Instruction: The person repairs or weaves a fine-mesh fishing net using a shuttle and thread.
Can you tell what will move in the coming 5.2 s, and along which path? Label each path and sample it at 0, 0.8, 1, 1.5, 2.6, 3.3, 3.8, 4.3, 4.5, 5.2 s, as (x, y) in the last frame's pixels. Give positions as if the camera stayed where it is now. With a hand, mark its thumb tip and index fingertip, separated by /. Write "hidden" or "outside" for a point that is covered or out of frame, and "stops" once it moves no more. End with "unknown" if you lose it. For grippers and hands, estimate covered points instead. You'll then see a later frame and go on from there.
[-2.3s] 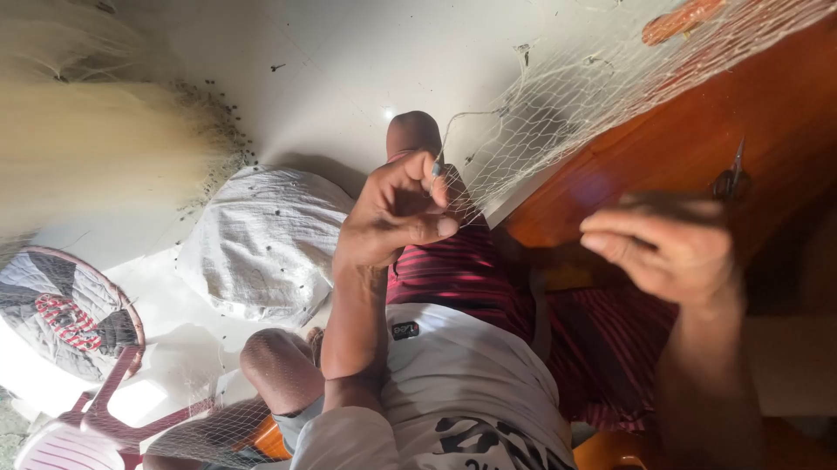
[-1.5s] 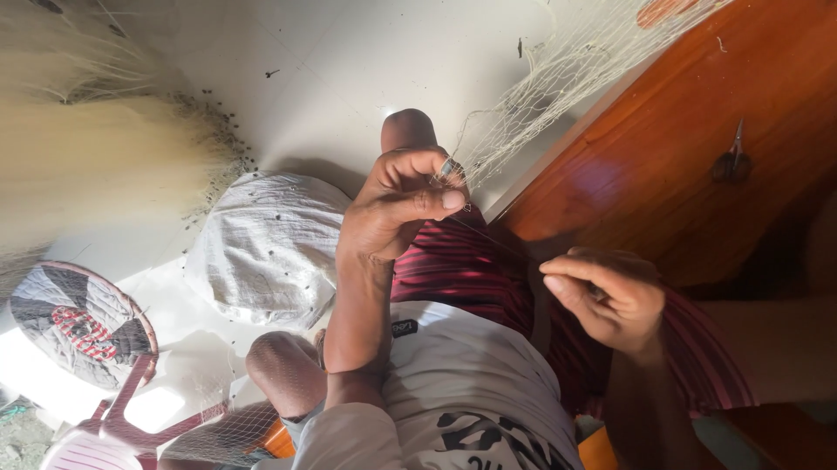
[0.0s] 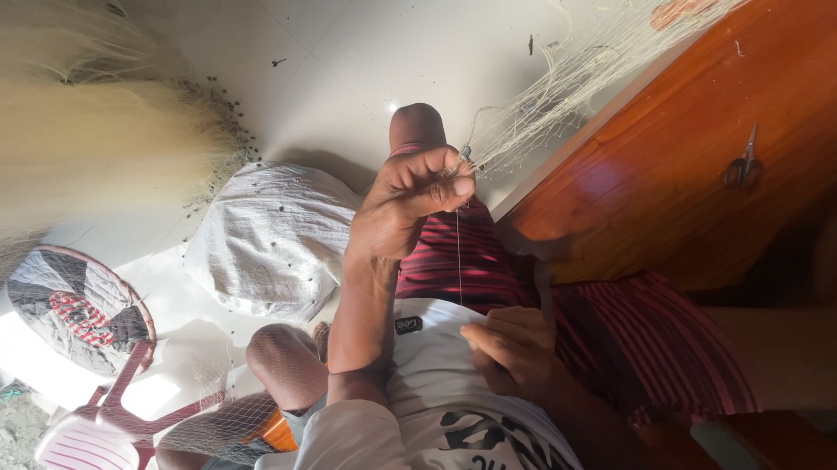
fine-mesh fishing net with weights: (556, 95) (550, 80) (551, 80) (533, 78) (534, 71) (539, 85) (543, 85) (541, 76) (545, 76) (529, 78)
slim grey netting shuttle with thread: hidden (494, 296) (495, 296) (558, 226) (483, 151) (522, 163) (485, 201) (492, 210) (495, 213) (491, 240)
left hand: (464, 187)/(467, 176) (423, 151)/(420, 144) (441, 163)/(426, 141) (429, 157)/(421, 143) (424, 169)/(416, 154) (445, 180)/(428, 167) (458, 180)/(436, 167) (433, 158)/(406, 153) (448, 173)/(414, 159) (448, 168)/(415, 162)
right hand: (468, 342)/(462, 330) (475, 297)/(466, 277) (469, 295)/(464, 277) (541, 235)/(542, 208) (493, 146)/(456, 133) (492, 173)/(477, 179) (433, 201)/(428, 208) (427, 301)/(412, 290) (511, 201)/(507, 183) (466, 261)/(453, 256)

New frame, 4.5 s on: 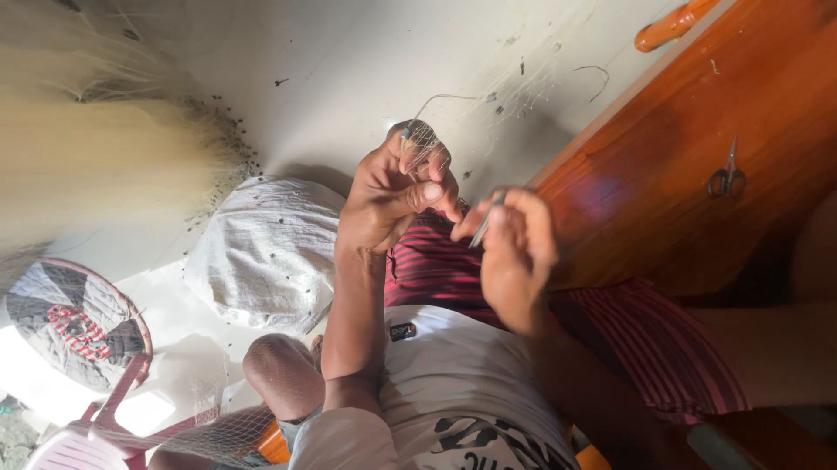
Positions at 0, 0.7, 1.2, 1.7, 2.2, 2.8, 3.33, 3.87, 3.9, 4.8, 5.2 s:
fine-mesh fishing net with weights: (530, 91) (515, 93) (516, 92) (519, 96) (527, 105) (524, 123) (515, 103) (488, 102) (488, 102) (503, 106) (501, 115)
slim grey netting shuttle with thread: (487, 222) (483, 247) (513, 252) (536, 256) (517, 278) (468, 280) (522, 264) (712, 131) (714, 110) (531, 291) (509, 306)
left hand: (441, 184)/(407, 171) (440, 179)/(408, 174) (452, 191)/(420, 181) (452, 196)/(423, 183) (454, 203)/(425, 186) (455, 213)/(426, 196) (440, 201)/(417, 188) (415, 207)/(399, 197) (414, 209)/(398, 198) (428, 189)/(389, 194) (441, 216)/(403, 212)
right hand: (502, 210)/(498, 192) (459, 268)/(447, 264) (541, 282)/(534, 266) (513, 260)/(510, 253) (496, 273)/(493, 270) (467, 265)/(459, 275) (504, 267)/(498, 267) (685, 158)/(678, 141) (688, 136)/(682, 119) (506, 294)/(499, 298) (484, 299)/(479, 303)

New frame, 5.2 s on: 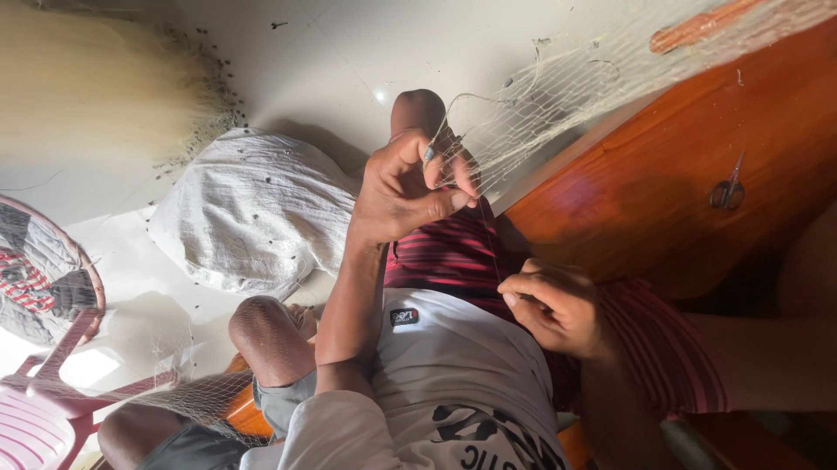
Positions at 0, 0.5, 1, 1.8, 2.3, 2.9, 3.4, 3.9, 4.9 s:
fine-mesh fishing net with weights: (556, 98) (559, 105) (604, 106) (584, 90) (610, 91) (568, 84) (584, 80) (577, 93) (580, 85)
slim grey netting shuttle with thread: (530, 299) (517, 282) (486, 365) (441, 333) (406, 309) (597, 260) (530, 277) (587, 280) (526, 353)
left hand: (473, 199)/(433, 190) (439, 212)/(409, 188) (466, 244)/(416, 203) (449, 240)/(402, 195) (486, 243)/(430, 195) (444, 203)/(410, 182) (458, 190)/(415, 175) (447, 199)/(401, 178) (469, 206)/(416, 177)
right hand: (505, 290)/(497, 293) (492, 282)/(485, 286) (477, 351)/(466, 342) (498, 332)/(495, 323) (405, 294)/(400, 271) (587, 277)/(564, 240) (511, 284)/(506, 279) (568, 293)/(550, 294) (493, 349)/(492, 353)

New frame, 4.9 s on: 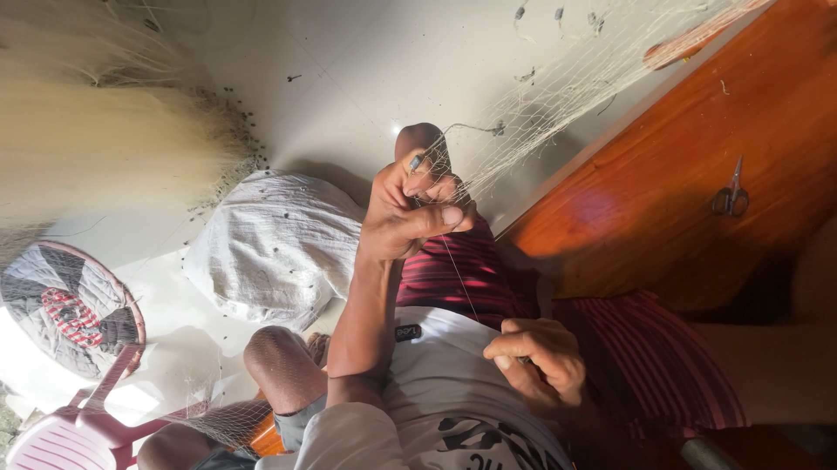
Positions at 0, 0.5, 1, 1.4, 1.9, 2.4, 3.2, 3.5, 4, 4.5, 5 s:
fine-mesh fishing net with weights: (549, 104) (549, 107) (554, 107) (548, 110) (549, 114) (547, 113) (565, 126) (570, 131) (573, 129) (563, 117) (556, 115)
slim grey netting shuttle with thread: (522, 359) (537, 333) (555, 316) (558, 318) (553, 292) (551, 273) hidden hidden hidden hidden hidden
left hand: (457, 219)/(406, 195) (438, 204)/(418, 195) (461, 209)/(415, 194) (459, 210)/(417, 195) (452, 218)/(421, 202) (456, 195)/(423, 196) (473, 230)/(441, 207) (475, 231)/(449, 208) (485, 223)/(450, 194) (479, 204)/(442, 181) (471, 199)/(438, 180)
right hand: (490, 357)/(489, 360) (508, 336)/(502, 328) (527, 320)/(521, 314) (529, 322)/(523, 318) (532, 298)/(516, 304) (533, 282)/(524, 290) (478, 300)/(466, 306) (473, 290)/(464, 301) stops

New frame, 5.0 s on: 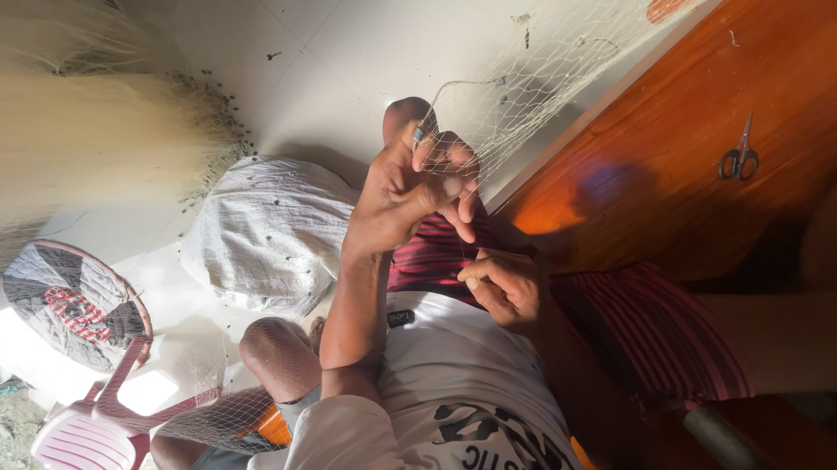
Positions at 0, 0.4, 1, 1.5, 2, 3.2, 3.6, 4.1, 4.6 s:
fine-mesh fishing net with weights: (543, 89) (550, 91) (564, 100) (550, 99) (546, 99) (553, 96) (556, 104) (567, 101) (577, 107)
slim grey netting shuttle with thread: hidden hidden (462, 360) (550, 219) (477, 208) (473, 230) (496, 222) (494, 214) (491, 222)
left hand: (456, 186)/(420, 168) (453, 196)/(419, 175) (468, 235)/(426, 198) (444, 210)/(403, 195) (447, 202)/(418, 190) (475, 201)/(437, 185) (472, 215)/(431, 192) (464, 220)/(435, 200) (478, 220)/(449, 203)
right hand: (470, 275)/(460, 285) (470, 279)/(460, 285) (447, 350)/(434, 331) (544, 227)/(532, 191) (490, 203)/(471, 192) (458, 272)/(452, 268) (505, 232)/(487, 237) (501, 213)/(496, 205) (495, 227)/(501, 219)

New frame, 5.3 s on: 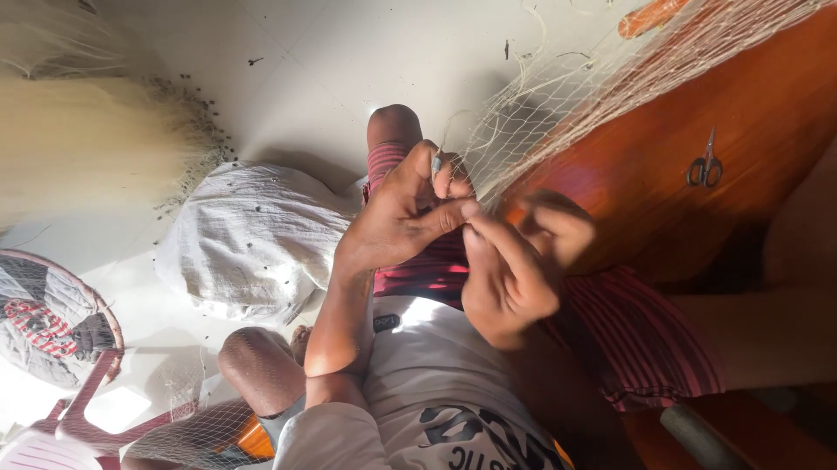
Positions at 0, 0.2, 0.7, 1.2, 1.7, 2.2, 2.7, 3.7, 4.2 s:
fine-mesh fishing net with weights: (556, 111) (544, 105) (556, 106) (548, 101) (538, 104) (532, 104) (534, 107) (541, 118) (568, 135)
slim grey netting shuttle with thread: (588, 303) (630, 332) (531, 195) (537, 197) (523, 208) (541, 200) (595, 200) (633, 254) (588, 335)
left hand: (469, 210)/(443, 190) (469, 206)/(432, 191) (475, 214)/(439, 199) (470, 207)/(432, 189) (467, 207)/(420, 196) (468, 212)/(418, 201) (458, 212)/(412, 195) (453, 222)/(417, 199) (451, 241)/(431, 217)
right hand: (467, 227)/(461, 212) (634, 355)/(694, 360) (492, 201)/(489, 188) (496, 196)/(493, 192) (475, 209)/(477, 190) (492, 187)/(487, 184) (542, 197)/(548, 182) (586, 260)/(580, 245) (547, 333)/(541, 321)

